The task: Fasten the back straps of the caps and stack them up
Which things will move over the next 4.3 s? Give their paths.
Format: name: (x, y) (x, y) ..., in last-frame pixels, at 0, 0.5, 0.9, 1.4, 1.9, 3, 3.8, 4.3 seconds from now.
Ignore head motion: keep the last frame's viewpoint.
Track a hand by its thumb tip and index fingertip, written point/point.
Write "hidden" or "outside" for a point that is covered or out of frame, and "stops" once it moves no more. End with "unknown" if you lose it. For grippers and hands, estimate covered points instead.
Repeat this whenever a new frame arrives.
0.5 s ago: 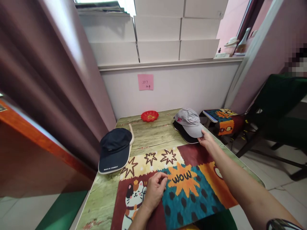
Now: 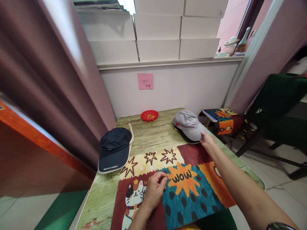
navy blue baseball cap: (115, 148) (115, 148) (115, 148) (115, 148) (115, 148) (113, 142) (158, 149) (163, 150)
left hand: (167, 177)/(168, 179) (167, 177)/(169, 179) (168, 177)/(169, 180) (168, 180)/(170, 182) (148, 160)/(147, 160) (104, 133)/(104, 135) (150, 137)/(147, 142) (146, 149)/(146, 151)
right hand: (200, 130)/(201, 128) (201, 130)/(210, 129) (187, 131)/(201, 122) (187, 134)/(201, 127) (161, 145)/(162, 142) (162, 146)/(162, 145) (172, 140)/(162, 140) (172, 139)/(166, 138)

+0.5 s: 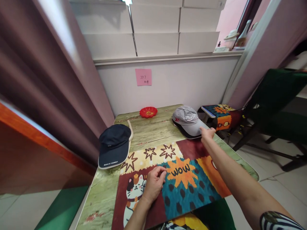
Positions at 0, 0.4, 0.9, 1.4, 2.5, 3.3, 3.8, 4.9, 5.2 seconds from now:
navy blue baseball cap: (114, 144) (114, 144) (114, 144) (114, 144) (113, 138) (158, 145) stops
left hand: (167, 171)/(168, 173) (167, 172)/(168, 174) (167, 174)/(169, 176) (148, 155)/(146, 155) (103, 129)/(103, 131) (149, 133)/(146, 138) (145, 145)/(145, 147) (150, 144)/(152, 144) (164, 151)/(158, 149)
right hand: (199, 126)/(209, 126) (186, 127)/(199, 118) (185, 130)/(199, 123) (160, 141)/(161, 138) (161, 142)/(161, 141) (171, 136)/(161, 136) (171, 135)/(165, 134) (169, 138)/(167, 138) (167, 140)/(164, 136)

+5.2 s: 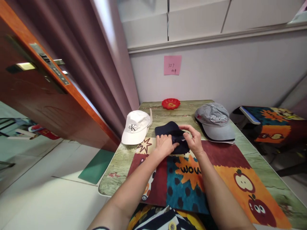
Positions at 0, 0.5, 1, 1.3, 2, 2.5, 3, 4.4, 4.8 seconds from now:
navy blue baseball cap: (174, 136) (173, 139) (170, 138) (168, 137) (167, 138) (169, 131) (172, 125) stops
left hand: (177, 143)/(172, 140) (169, 141)/(166, 137) (164, 138)/(165, 139) (163, 139)/(165, 140) (163, 140)/(165, 142) (163, 130)/(166, 129) (164, 122)/(166, 122) (166, 123)/(167, 122) (165, 125)/(165, 124)
right hand: (181, 134)/(179, 129) (181, 138)/(182, 137) (177, 136)/(174, 136) (168, 142)/(170, 143) (169, 138)/(169, 146) (172, 134)/(171, 135) (180, 125)/(178, 123) (178, 125)/(177, 125) (177, 125)/(175, 127)

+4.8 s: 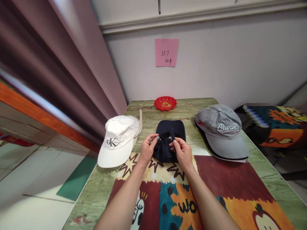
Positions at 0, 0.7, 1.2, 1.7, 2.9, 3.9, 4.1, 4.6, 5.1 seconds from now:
left hand: (158, 139)/(159, 136) (158, 144)/(159, 140) (157, 144)/(158, 140) (158, 146)/(159, 142) (160, 147)/(161, 140) (159, 143)/(159, 139) (159, 143)/(160, 141) (164, 127)/(162, 122) (173, 132)/(170, 124)
right hand: (174, 140)/(172, 140) (175, 142)/(173, 142) (174, 141)/(172, 142) (176, 145)/(174, 144) (175, 144)/(173, 144) (175, 144)/(174, 142) (174, 144)/(173, 143) (180, 128)/(180, 130) (173, 128)/(173, 130)

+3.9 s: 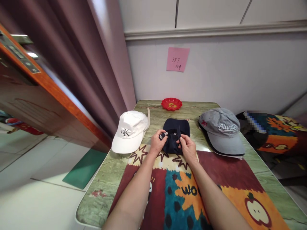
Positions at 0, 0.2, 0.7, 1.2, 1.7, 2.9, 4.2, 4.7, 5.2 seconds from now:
navy blue baseball cap: (175, 135) (175, 135) (181, 132) (181, 133) (180, 130) (180, 132) (178, 133) (178, 131) (179, 131)
left hand: (166, 137)/(166, 133) (166, 136)/(166, 135) (174, 120)/(172, 116) (180, 124)/(179, 119) (180, 122)/(180, 115) (178, 122)/(177, 118) (178, 124)/(176, 123) (172, 123)/(170, 122) (178, 127)/(176, 128)
right hand: (180, 137)/(178, 136) (179, 137)/(178, 137) (186, 122)/(186, 124) (181, 121)/(180, 124) (181, 120)/(180, 122) (184, 122)/(182, 128) (182, 122)/(179, 124) (185, 125)/(182, 124) (184, 125)/(183, 129)

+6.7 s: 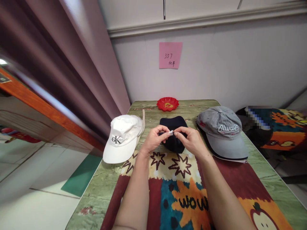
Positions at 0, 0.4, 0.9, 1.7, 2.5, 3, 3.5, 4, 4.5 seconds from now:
navy blue baseball cap: (174, 134) (174, 135) (171, 134) (173, 134) (175, 142) (161, 138) (162, 135) (227, 90) (221, 122)
left hand: (173, 134)/(170, 134) (172, 133)/(171, 134) (165, 131)/(163, 133) (161, 140)/(164, 135) (143, 125)/(156, 123) (141, 122)/(155, 116) (141, 122)/(156, 116) (174, 172)/(176, 170) (173, 171)/(175, 170)
right hand: (175, 132)/(173, 136) (176, 131)/(174, 135) (177, 134)/(178, 133) (191, 141)/(184, 131) (192, 125)/(190, 122) (184, 121)/(177, 124) (185, 154)/(187, 148) (249, 107)/(252, 101) (243, 139)/(243, 134)

